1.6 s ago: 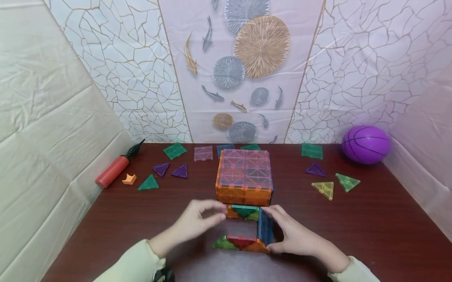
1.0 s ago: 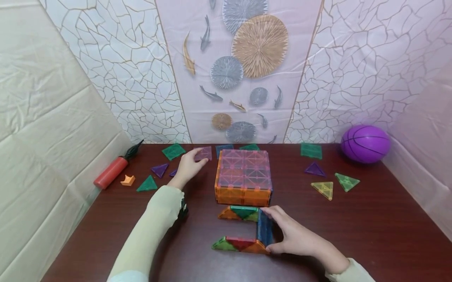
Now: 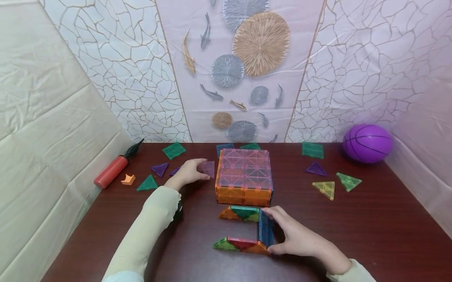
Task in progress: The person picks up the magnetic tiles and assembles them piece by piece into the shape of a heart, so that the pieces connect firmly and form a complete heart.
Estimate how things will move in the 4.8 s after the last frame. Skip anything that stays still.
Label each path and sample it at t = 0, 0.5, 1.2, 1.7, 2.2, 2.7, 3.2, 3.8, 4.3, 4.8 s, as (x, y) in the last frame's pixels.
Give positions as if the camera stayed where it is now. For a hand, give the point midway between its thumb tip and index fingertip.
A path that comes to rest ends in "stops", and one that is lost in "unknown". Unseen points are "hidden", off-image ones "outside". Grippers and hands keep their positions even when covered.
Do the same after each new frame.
pink square magnetic tile: (206, 168) (207, 170) (195, 167) (208, 184) (231, 207) (244, 222) stops
left hand: (213, 167) (214, 169) (203, 167) (217, 185) (240, 206) (252, 219) (254, 223) (253, 219) (222, 166) (222, 156)

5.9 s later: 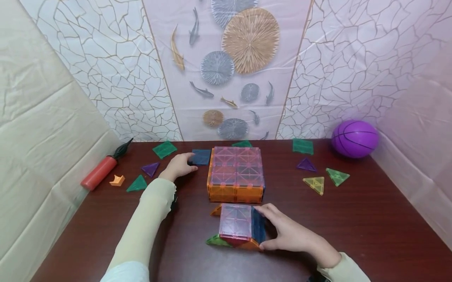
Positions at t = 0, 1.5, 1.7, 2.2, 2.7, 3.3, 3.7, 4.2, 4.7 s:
blue square magnetic tile: (200, 157) (198, 170) (196, 170) (190, 184) (203, 212) (212, 221) stops
left hand: (201, 160) (207, 169) (205, 171) (203, 184) (214, 208) (223, 218) stops

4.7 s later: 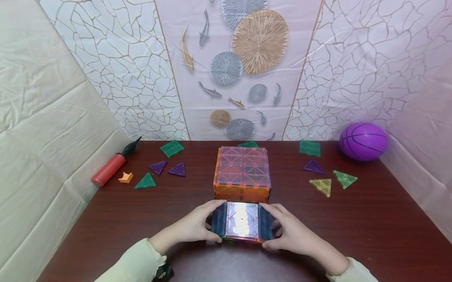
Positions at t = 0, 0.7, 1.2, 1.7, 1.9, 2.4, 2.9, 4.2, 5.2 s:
pink square magnetic tile: (242, 220) (242, 226) (243, 236) (241, 232) (242, 229) (242, 222) (242, 218) (208, 208) (200, 204)
blue square magnetic tile: (219, 220) (219, 221) (220, 222) (220, 216) (220, 213) (220, 206) (220, 204) hidden hidden
multicolored trapezoid tile assembly: (242, 222) (242, 221) (243, 219) (242, 215) (243, 211) (242, 205) (242, 202) (213, 193) (206, 188)
pink and orange tile box: (242, 172) (242, 172) (242, 172) (242, 172) (242, 172) (242, 172) (242, 172) (219, 161) (215, 159)
left hand: (230, 218) (231, 212) (232, 220) (229, 211) (228, 207) (228, 202) (225, 195) (200, 183) (182, 164)
right hand: (264, 221) (261, 216) (262, 221) (265, 213) (266, 210) (266, 204) (268, 197) (239, 188) (283, 181)

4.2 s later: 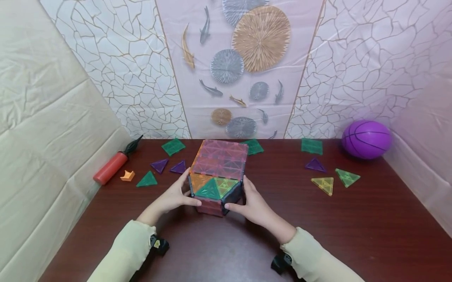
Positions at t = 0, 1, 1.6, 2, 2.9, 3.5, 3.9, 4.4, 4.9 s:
pink square magnetic tile: (210, 207) (199, 200) stops
multicolored trapezoid tile assembly: (214, 192) (207, 186) stops
purple triangle magnetic tile: (179, 168) (179, 168) (180, 166) (180, 165) (176, 164) (167, 149) (194, 160) (231, 193) (244, 206)
yellow triangle magnetic tile: (324, 184) (324, 184) (323, 184) (324, 183) (320, 182) (306, 173) (286, 179) (268, 195) (260, 205)
left hand: (201, 181) (183, 162) (188, 161) (190, 163) (185, 162) (176, 145) (202, 156) (240, 191) (253, 204)
right hand: (240, 187) (284, 180) (323, 179) (325, 183) (320, 182) (305, 175) (286, 179) (269, 194) (260, 204)

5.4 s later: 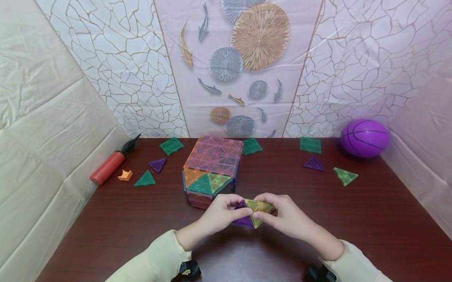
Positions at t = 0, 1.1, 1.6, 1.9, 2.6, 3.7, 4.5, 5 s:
purple triangle magnetic tile: (244, 215) (234, 210) (234, 212) (234, 212) (234, 212) (237, 210) (248, 208) (257, 195)
yellow triangle magnetic tile: (258, 211) (248, 203) (248, 204) (249, 205) (248, 204) (249, 198) (260, 201) (268, 190)
purple triangle magnetic tile: (314, 164) hidden (313, 161) (312, 161) (310, 167) (280, 192) (273, 206) (279, 193)
left hand: (255, 210) (244, 203) (243, 205) (244, 205) (244, 205) (245, 201) (257, 202) (267, 193)
right hand: (256, 209) (307, 154) (308, 158) (307, 160) (306, 167) (278, 188) (270, 202) (277, 190)

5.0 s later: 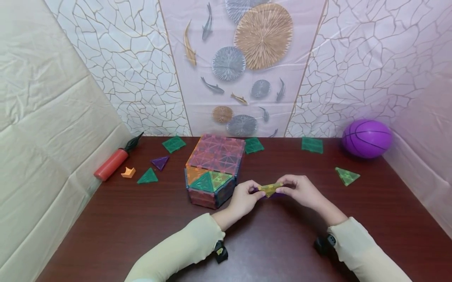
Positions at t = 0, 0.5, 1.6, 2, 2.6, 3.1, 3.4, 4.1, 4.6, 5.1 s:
dark green triangle magnetic tile: (148, 177) (148, 177) (148, 177) (148, 177) (148, 177) (150, 173) (149, 173) (147, 175) (154, 163) (200, 175)
light green triangle magnetic tile: (347, 175) (347, 175) (347, 175) (347, 175) (347, 175) (345, 175) (346, 176) (346, 176) (333, 168) (302, 172)
left hand: (268, 192) (269, 189) (200, 155) (165, 156) (155, 164) (160, 167) (161, 169) (157, 170) (165, 156) (212, 165)
right hand: (279, 189) (280, 186) (311, 172) (338, 166) (348, 170) (347, 174) (345, 175) (345, 173) (333, 163) (303, 168)

